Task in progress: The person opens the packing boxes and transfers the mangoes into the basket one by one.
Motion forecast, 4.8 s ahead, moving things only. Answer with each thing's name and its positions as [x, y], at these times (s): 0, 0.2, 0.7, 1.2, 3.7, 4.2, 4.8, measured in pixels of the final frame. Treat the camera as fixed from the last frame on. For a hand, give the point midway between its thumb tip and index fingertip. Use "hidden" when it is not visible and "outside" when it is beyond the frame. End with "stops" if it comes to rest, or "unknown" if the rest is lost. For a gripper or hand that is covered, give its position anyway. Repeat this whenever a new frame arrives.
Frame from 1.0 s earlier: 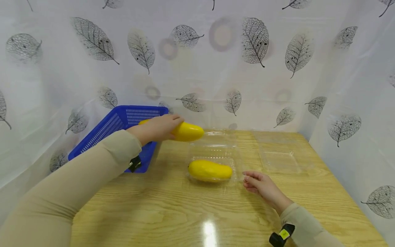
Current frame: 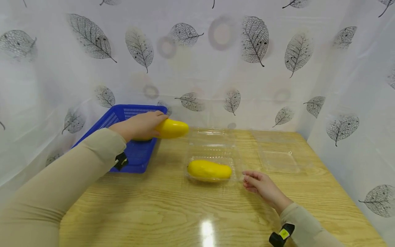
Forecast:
yellow mango: [169, 129] [165, 127] [156, 124] [149, 123] hidden [138, 141] [139, 142]
left hand: [165, 126] [161, 125] [152, 122] [144, 122] unknown

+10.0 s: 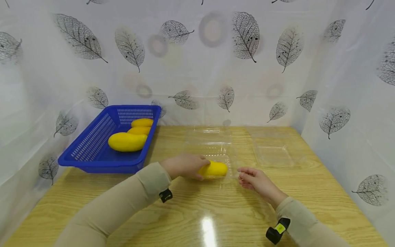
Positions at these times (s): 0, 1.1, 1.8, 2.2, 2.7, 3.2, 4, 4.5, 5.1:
yellow mango: [206, 168] [205, 161] [205, 161] [205, 160] [208, 157] [209, 149] [208, 144] [206, 139] [197, 135]
left hand: [206, 172] [206, 160] [206, 160] [205, 157] [207, 156] [206, 151] [205, 143] [203, 139] [193, 135]

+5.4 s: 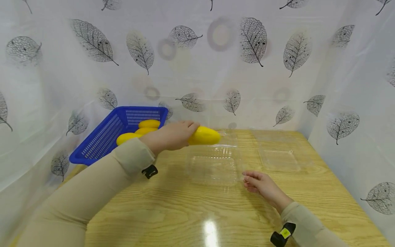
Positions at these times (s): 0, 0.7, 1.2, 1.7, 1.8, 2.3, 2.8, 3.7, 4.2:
yellow mango: [199, 135] [187, 135] [176, 133] [165, 129] [164, 129] [151, 125] [139, 123] [126, 136] [131, 143]
left hand: [195, 135] [183, 134] [171, 132] [161, 128] [159, 127] [145, 124] [134, 122] [124, 136] [129, 140]

